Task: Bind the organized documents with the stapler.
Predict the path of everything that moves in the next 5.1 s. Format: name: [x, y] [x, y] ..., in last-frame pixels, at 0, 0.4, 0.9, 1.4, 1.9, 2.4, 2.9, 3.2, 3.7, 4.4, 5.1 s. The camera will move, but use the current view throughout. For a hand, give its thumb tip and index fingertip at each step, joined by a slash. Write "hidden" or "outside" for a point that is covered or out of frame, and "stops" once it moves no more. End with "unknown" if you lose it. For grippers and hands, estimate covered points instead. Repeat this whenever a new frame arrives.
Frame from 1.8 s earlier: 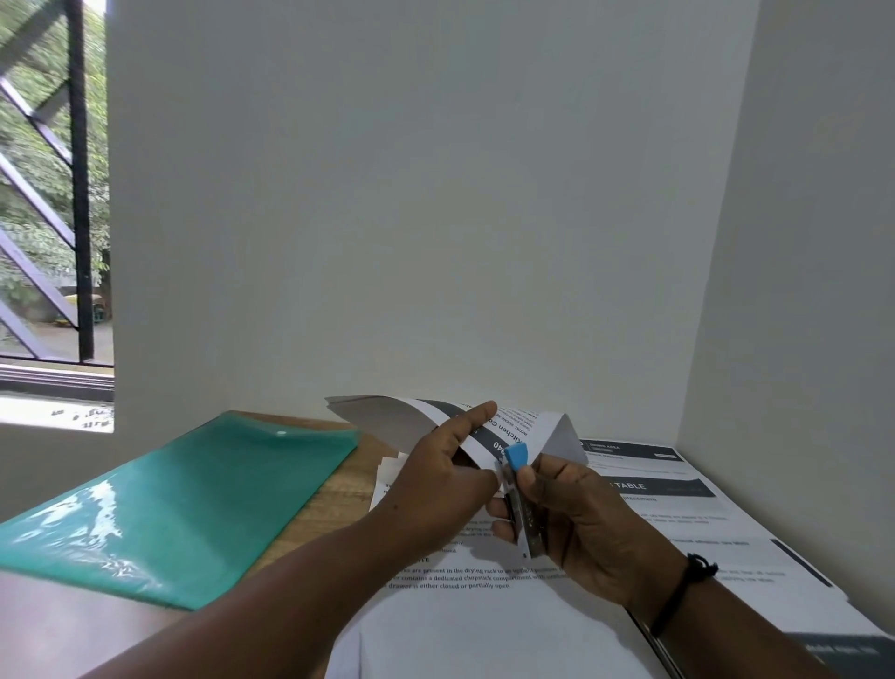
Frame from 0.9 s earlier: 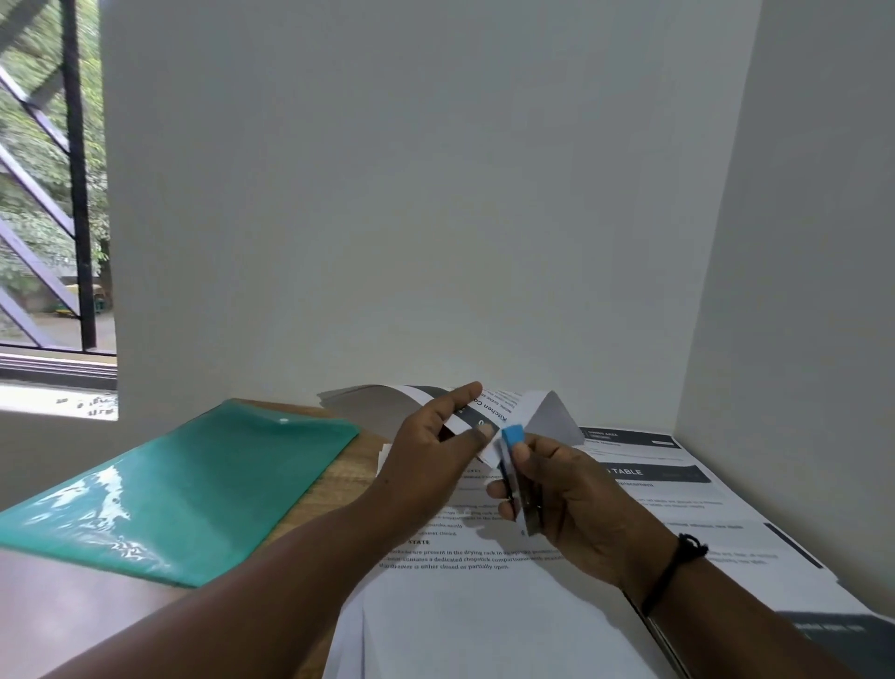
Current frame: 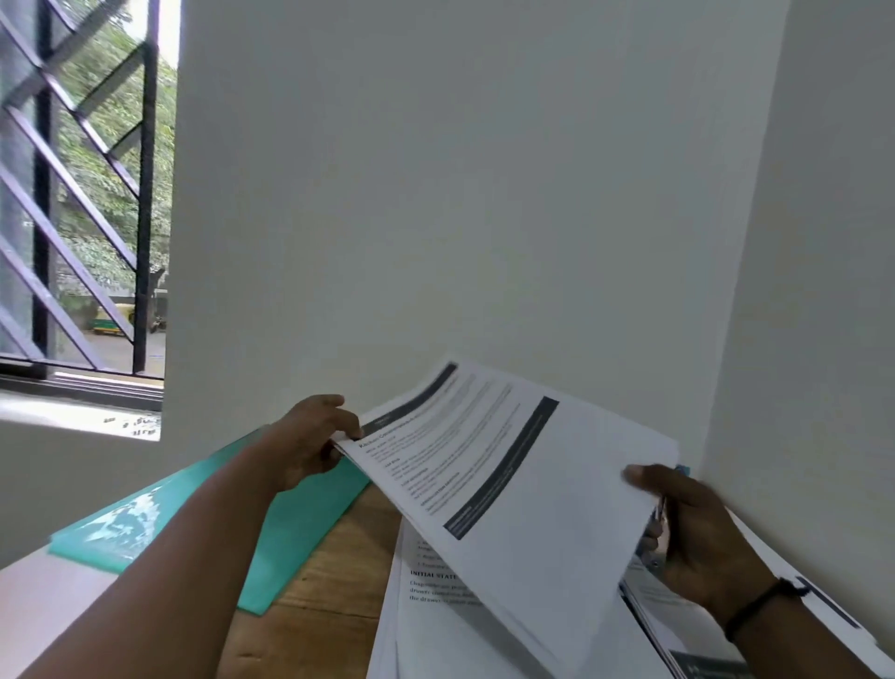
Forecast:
small blue and metal stapler: [657, 521] [628, 521] [640, 492] [555, 547] [549, 555] [550, 556] [552, 555] [609, 497] [677, 464] [706, 551] [749, 392]
paper set with two thin dark bands: [510, 483] [495, 447] [298, 415] [182, 555] stops
plain text paper set titled Task ID 2412: [454, 616] [454, 616] [454, 616] [454, 616] [454, 616] [551, 637] [517, 608] [505, 555] [542, 444] [543, 510] [551, 421]
left hand: [354, 436]/[346, 404] [434, 421]/[438, 417] [240, 446]/[252, 446] [158, 491]/[139, 461] [439, 525]/[411, 523] [528, 543]/[501, 514] [454, 545]/[444, 508] [437, 509]/[441, 487] [465, 428]/[463, 407] [479, 444]/[471, 424] [410, 325]/[417, 277]
right hand: [619, 477]/[620, 484] [590, 474]/[617, 478] [592, 465]/[587, 469] [515, 579]/[519, 548] [510, 587]/[514, 556] [521, 589]/[524, 573] [512, 592]/[515, 558] [574, 498]/[594, 478] [616, 455]/[621, 455] [627, 523]/[642, 494] [666, 399]/[670, 383]

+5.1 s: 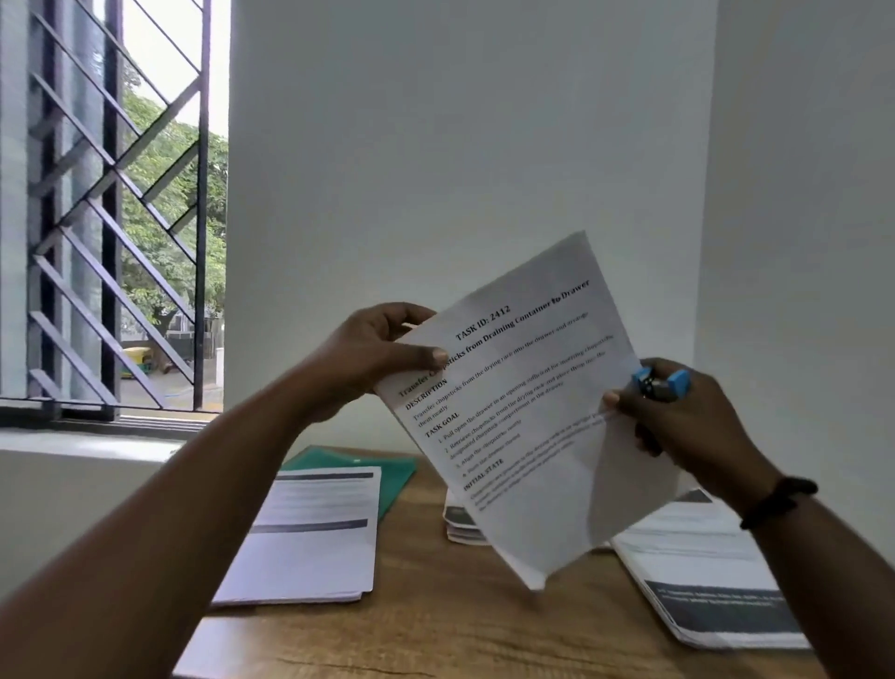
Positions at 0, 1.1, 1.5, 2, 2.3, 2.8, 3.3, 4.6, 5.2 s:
small blue and metal stapler: [659, 386] [549, 451] [548, 490] [543, 497] [547, 495] [536, 494] [524, 519] [508, 528] [503, 528]
plain text paper set titled Task ID 2412: [529, 409] [458, 415] [483, 436] [497, 426] [499, 417] [489, 422] [485, 452] [476, 472] [474, 471]
left hand: [443, 359]/[444, 329] [441, 464]/[445, 457] [450, 472]/[447, 459] [472, 470]/[426, 401] [480, 482]/[490, 463] [455, 457]/[459, 448] [459, 489]/[462, 483] stops
right hand: [610, 395]/[612, 384] [514, 432]/[525, 448] [532, 436]/[520, 450] [518, 472]/[522, 465] [524, 464]/[527, 459] [506, 460]/[514, 457] [486, 480]/[489, 479] [468, 477]/[468, 502] [471, 465]/[471, 504]

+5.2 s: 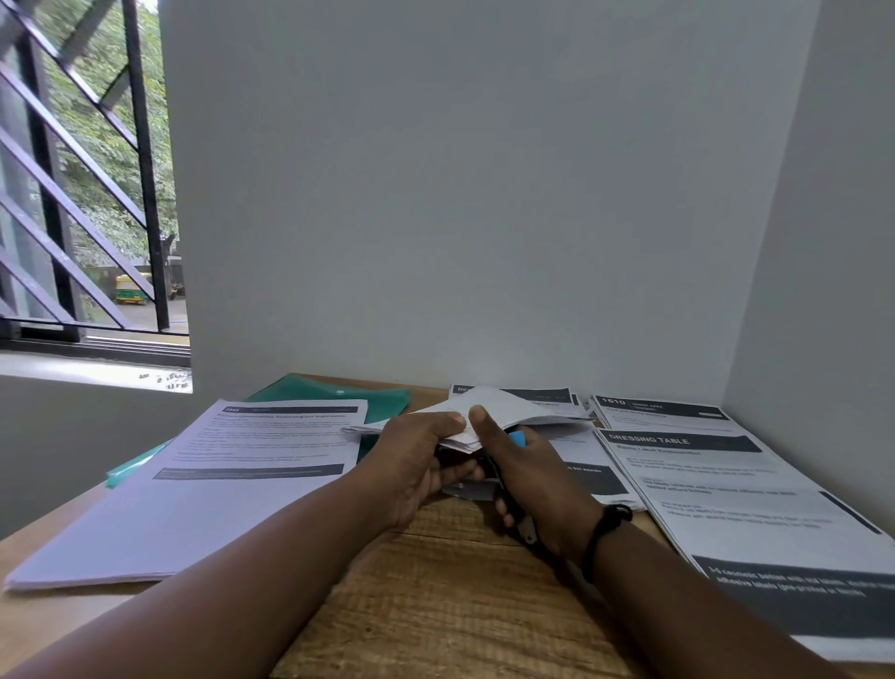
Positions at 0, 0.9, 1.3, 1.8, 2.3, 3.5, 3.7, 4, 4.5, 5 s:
small blue and metal stapler: [513, 483] [503, 450] [496, 452] [496, 448] [495, 447] [561, 461] [534, 485] [530, 447] [523, 462] [575, 453]
plain text paper set titled Task ID 2412: [478, 410] [456, 379] [454, 384] [455, 386] [459, 386] [413, 505] [299, 532] [263, 429] [279, 497] [254, 494]
left hand: [460, 425]/[465, 426] [463, 409]/[445, 341] [464, 417]/[457, 347] [468, 427]/[461, 346] [466, 424]/[460, 345] [250, 379]/[292, 317] [192, 391]/[226, 353] [189, 259]/[180, 235] [236, 373]/[212, 359] [478, 430]/[453, 422]
right hand: [474, 404]/[472, 450] [498, 413]/[476, 409] [490, 413]/[467, 417] [493, 413]/[469, 411] [483, 409]/[468, 405] [541, 397]/[496, 440] [478, 461]/[466, 469] [488, 457]/[495, 458] [488, 484]/[508, 470] [544, 469]/[567, 466]

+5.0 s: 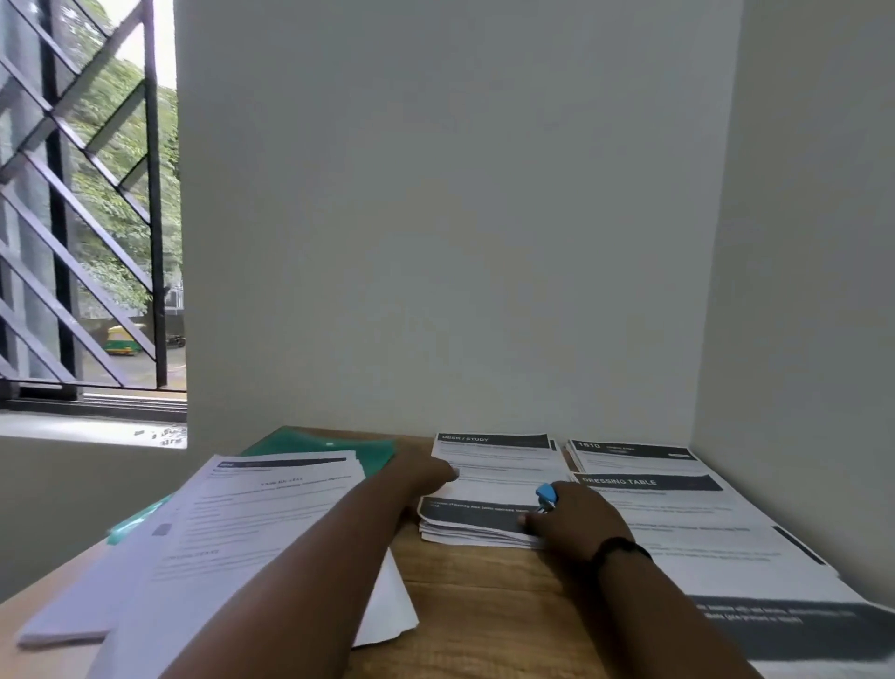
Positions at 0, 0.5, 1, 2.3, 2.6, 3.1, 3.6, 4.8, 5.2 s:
small blue and metal stapler: [547, 497] [544, 501] [608, 454] [584, 434] [561, 465] [572, 459] [557, 480] [643, 514] [637, 480]
paper set with dark Desk / Study header: [496, 484] [516, 482] [509, 429] [496, 382] [502, 401] [489, 404] [462, 393] [535, 457] [452, 390]
left hand: [459, 477]/[436, 470] [460, 488]/[450, 481] [438, 426]/[437, 413] [452, 416]/[441, 408] [471, 460]/[457, 449] [451, 448]/[444, 440] [466, 441]/[462, 435] [429, 481]/[451, 433] [404, 433]/[410, 403]
right hand: [518, 513]/[540, 509] [523, 516]/[546, 502] [562, 439]/[581, 459] [556, 429]/[565, 446] [540, 480]/[545, 482] [544, 469]/[555, 474] [522, 465]/[531, 463] [634, 451]/[633, 455] [664, 415]/[606, 446]

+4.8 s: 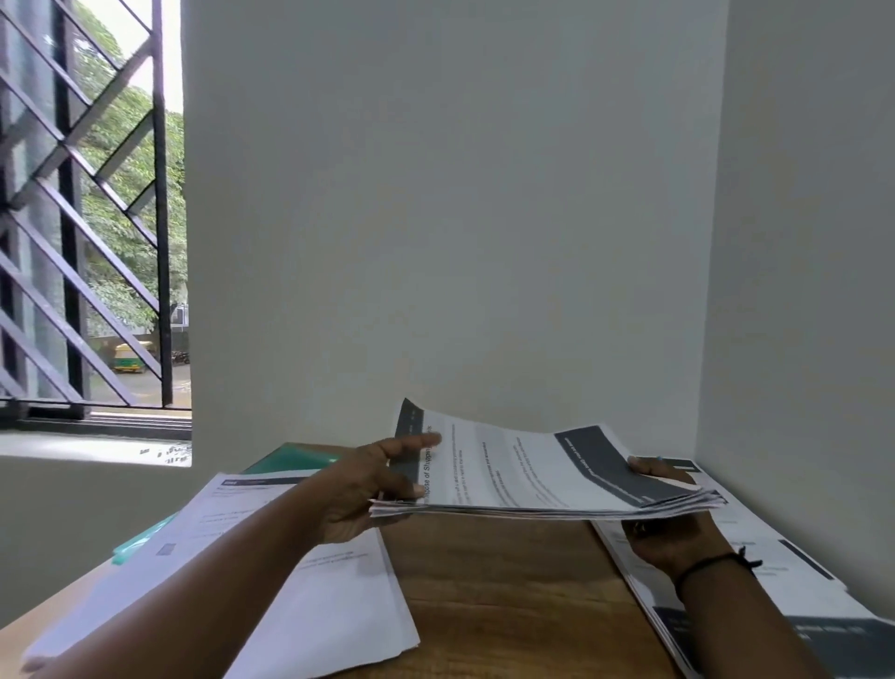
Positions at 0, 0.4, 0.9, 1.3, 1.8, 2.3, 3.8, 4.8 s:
small blue and metal stapler: [640, 528] [636, 494] [528, 512] [507, 539] [510, 537] [517, 536] [493, 511] [498, 499]
paper set with dark Desk / Study header: [524, 473] [452, 406] [470, 423] [468, 494] [469, 492] [467, 491] [431, 446] [421, 430]
left hand: [427, 498]/[449, 449] [403, 449]/[409, 419] [446, 465]/[434, 429] [450, 519]/[429, 485] [467, 531]/[450, 491] [464, 534]/[469, 506] [461, 474]/[442, 426] [447, 458]/[426, 407]
right hand: [630, 464]/[630, 468] [661, 428]/[605, 459] [491, 478]/[492, 480] [466, 525]/[470, 529] [470, 525]/[478, 528] [478, 526]/[486, 528] [489, 479]/[460, 480] [469, 478]/[475, 464]

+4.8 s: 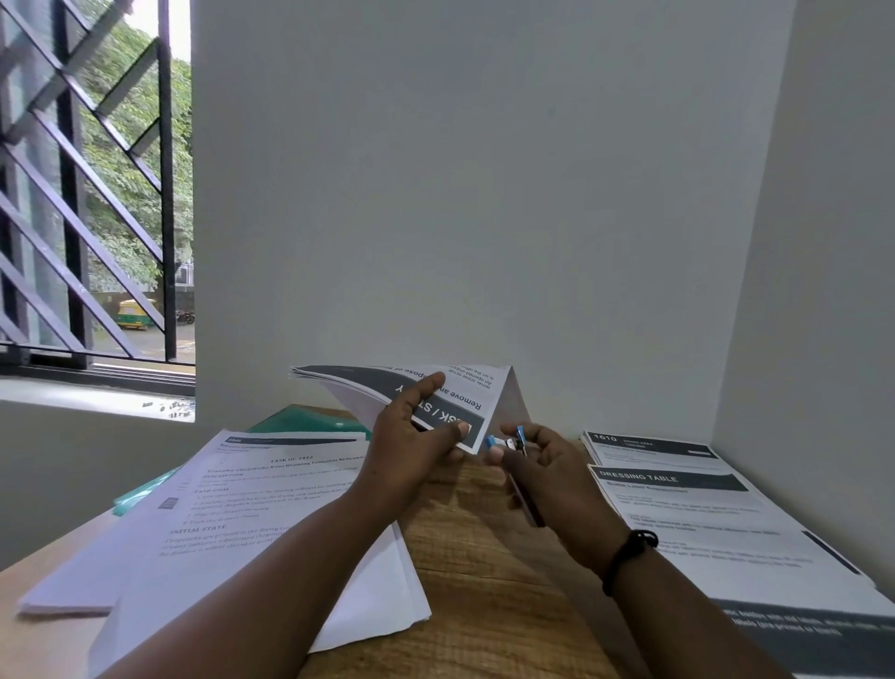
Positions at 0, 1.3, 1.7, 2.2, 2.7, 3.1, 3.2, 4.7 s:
small blue and metal stapler: [519, 473] [507, 486] [504, 486] [500, 483] [589, 467] [608, 504] [599, 488] outside
paper set with dark Desk / Study header: [441, 396] [457, 412] [455, 411] [454, 414] [478, 379] [493, 423] [464, 433] [505, 485]
left hand: [467, 427]/[446, 373] [481, 451]/[479, 395] [479, 453]/[482, 395] [479, 455]/[477, 397] [417, 407]/[433, 350] [369, 400]/[404, 356] [358, 399]/[381, 372] [479, 514]/[481, 471]
right hand: [489, 449]/[495, 436] [491, 463]/[472, 463] [495, 459]/[476, 463] [487, 454]/[481, 454] [623, 398]/[567, 431] [574, 433]/[538, 452] [551, 456]/[545, 454] [884, 606]/outside

